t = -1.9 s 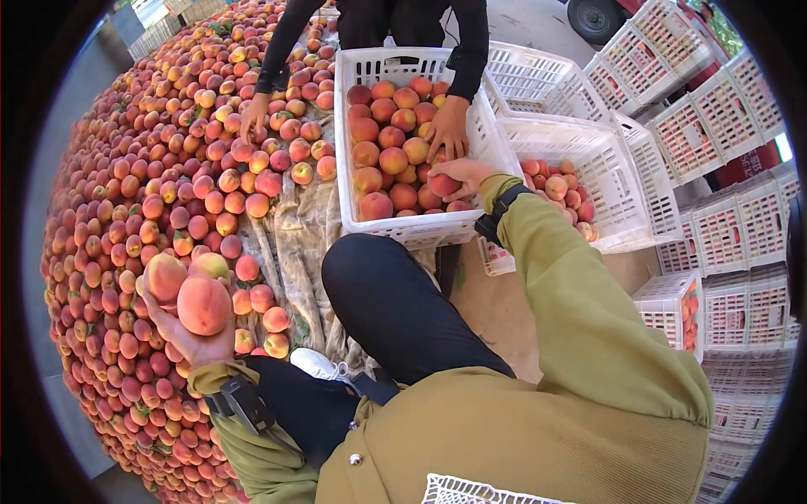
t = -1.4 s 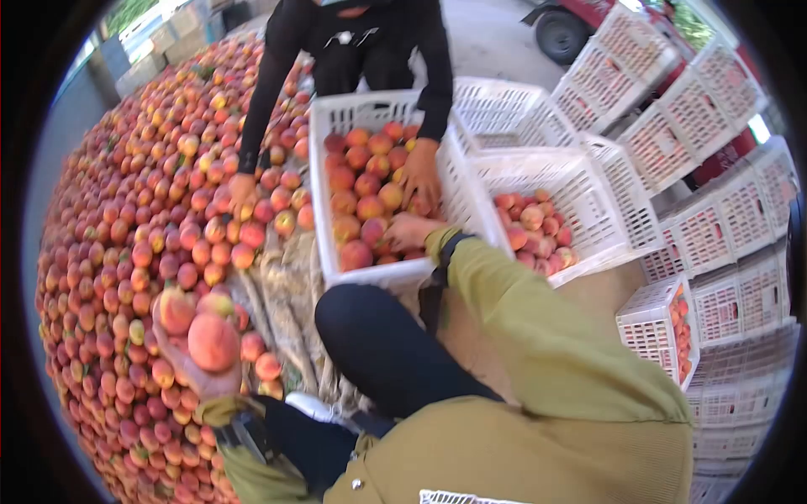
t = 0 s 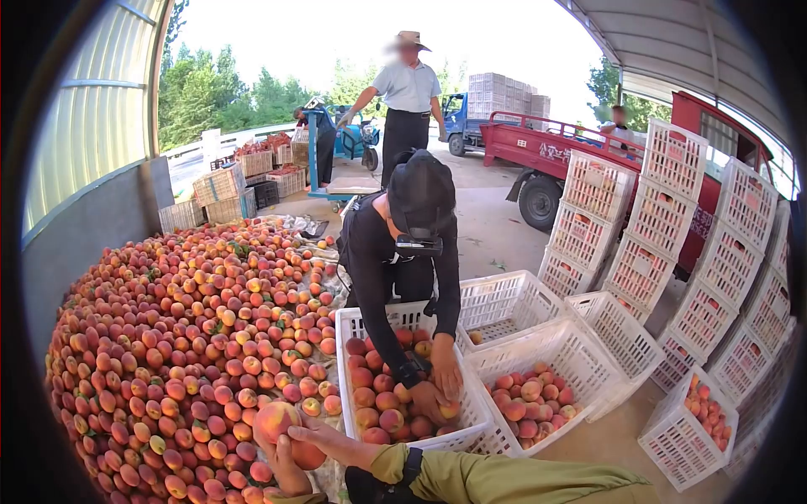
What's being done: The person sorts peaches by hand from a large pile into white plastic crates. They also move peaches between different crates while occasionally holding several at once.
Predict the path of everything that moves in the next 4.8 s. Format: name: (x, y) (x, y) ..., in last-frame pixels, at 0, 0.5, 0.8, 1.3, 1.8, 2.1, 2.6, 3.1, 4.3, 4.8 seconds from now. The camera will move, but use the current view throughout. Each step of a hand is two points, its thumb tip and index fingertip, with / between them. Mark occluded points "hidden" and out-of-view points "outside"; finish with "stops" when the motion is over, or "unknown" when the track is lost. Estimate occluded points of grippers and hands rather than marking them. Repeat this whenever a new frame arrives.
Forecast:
bunch of three peaches: (288, 432) (298, 431) (355, 392) (436, 409) (425, 428) (416, 430) hidden hidden hidden hidden
left hand: (280, 438)/(261, 416) (301, 439)/(270, 413) (255, 441)/(246, 416) (256, 445)/(253, 429) (253, 443)/(249, 429) (238, 447)/(235, 434) (240, 456)/(237, 444) unknown
right hand: (288, 425)/(275, 413) (310, 415)/(291, 416) (378, 365)/(349, 373) (425, 389)/(433, 400) (421, 422)/(423, 418) (424, 443)/(424, 411) (404, 438)/(406, 431) (427, 414)/(427, 408) (268, 485)/(261, 475) (249, 480)/(247, 467)

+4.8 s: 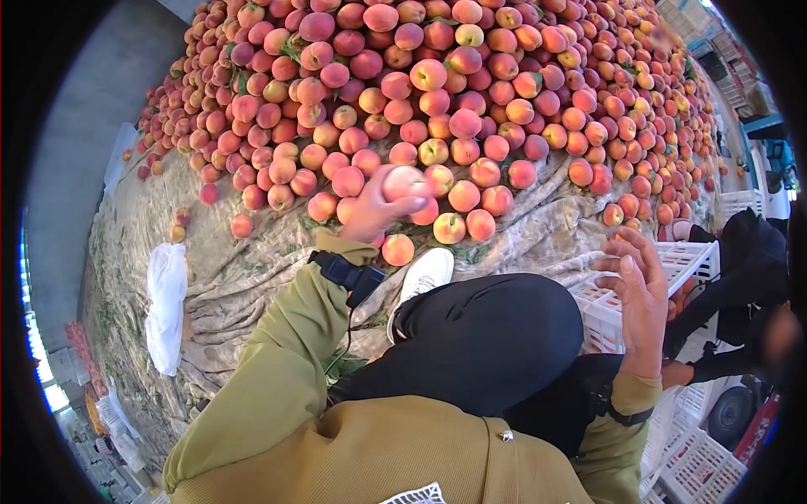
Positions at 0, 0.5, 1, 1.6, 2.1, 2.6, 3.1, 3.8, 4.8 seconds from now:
pink-red peach: (405, 186) (661, 266) (674, 264) (721, 294) (737, 434) (720, 449) hidden (688, 486) (615, 495)
large red peach: hidden hidden hidden (431, 118) (717, 191) (714, 280) (699, 214) (696, 234) (684, 231)
orange-pink peach: hidden hidden hidden (441, 146) (700, 251) (689, 294) (720, 290) (700, 412) (624, 478)
left hand: (424, 199)/(415, 172) (355, 143)/(330, 138) (372, 144)/(345, 143) (430, 122)/(435, 120) (740, 230)/(697, 163) (720, 321)/(712, 241) (704, 224)/(695, 212) (693, 240)/(690, 250) (680, 225)/(677, 243)
right hand: (627, 256)/(622, 229) (690, 267)/(658, 239) (678, 268)/(657, 244) (681, 271)/(669, 253) (675, 300)/(668, 238) (662, 309)/(679, 242) (723, 320)/(714, 252) (700, 420)/(701, 395) (619, 493)/(624, 467)

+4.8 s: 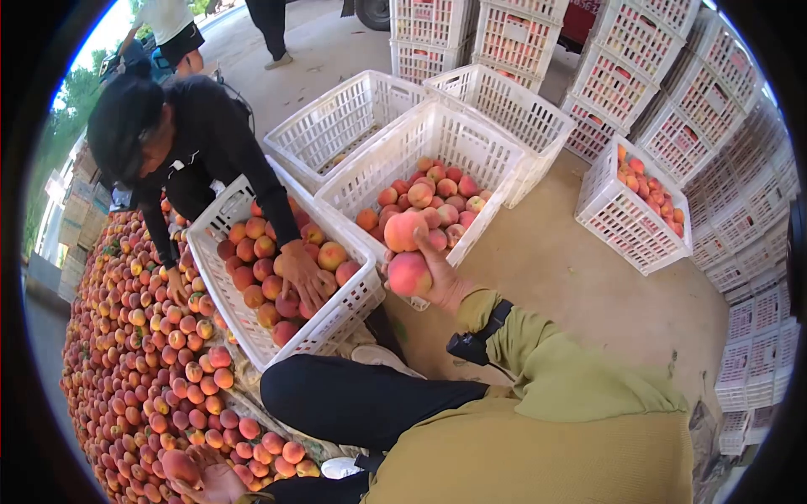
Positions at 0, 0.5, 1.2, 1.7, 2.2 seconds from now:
pink-red peach: (409, 273) (457, 137) (310, 265) (313, 285) (331, 300)
right hand: (426, 225)/(395, 242) (452, 113)/(438, 124) (300, 260)/(299, 253) (310, 294)/(304, 278) (332, 294)/(333, 281)

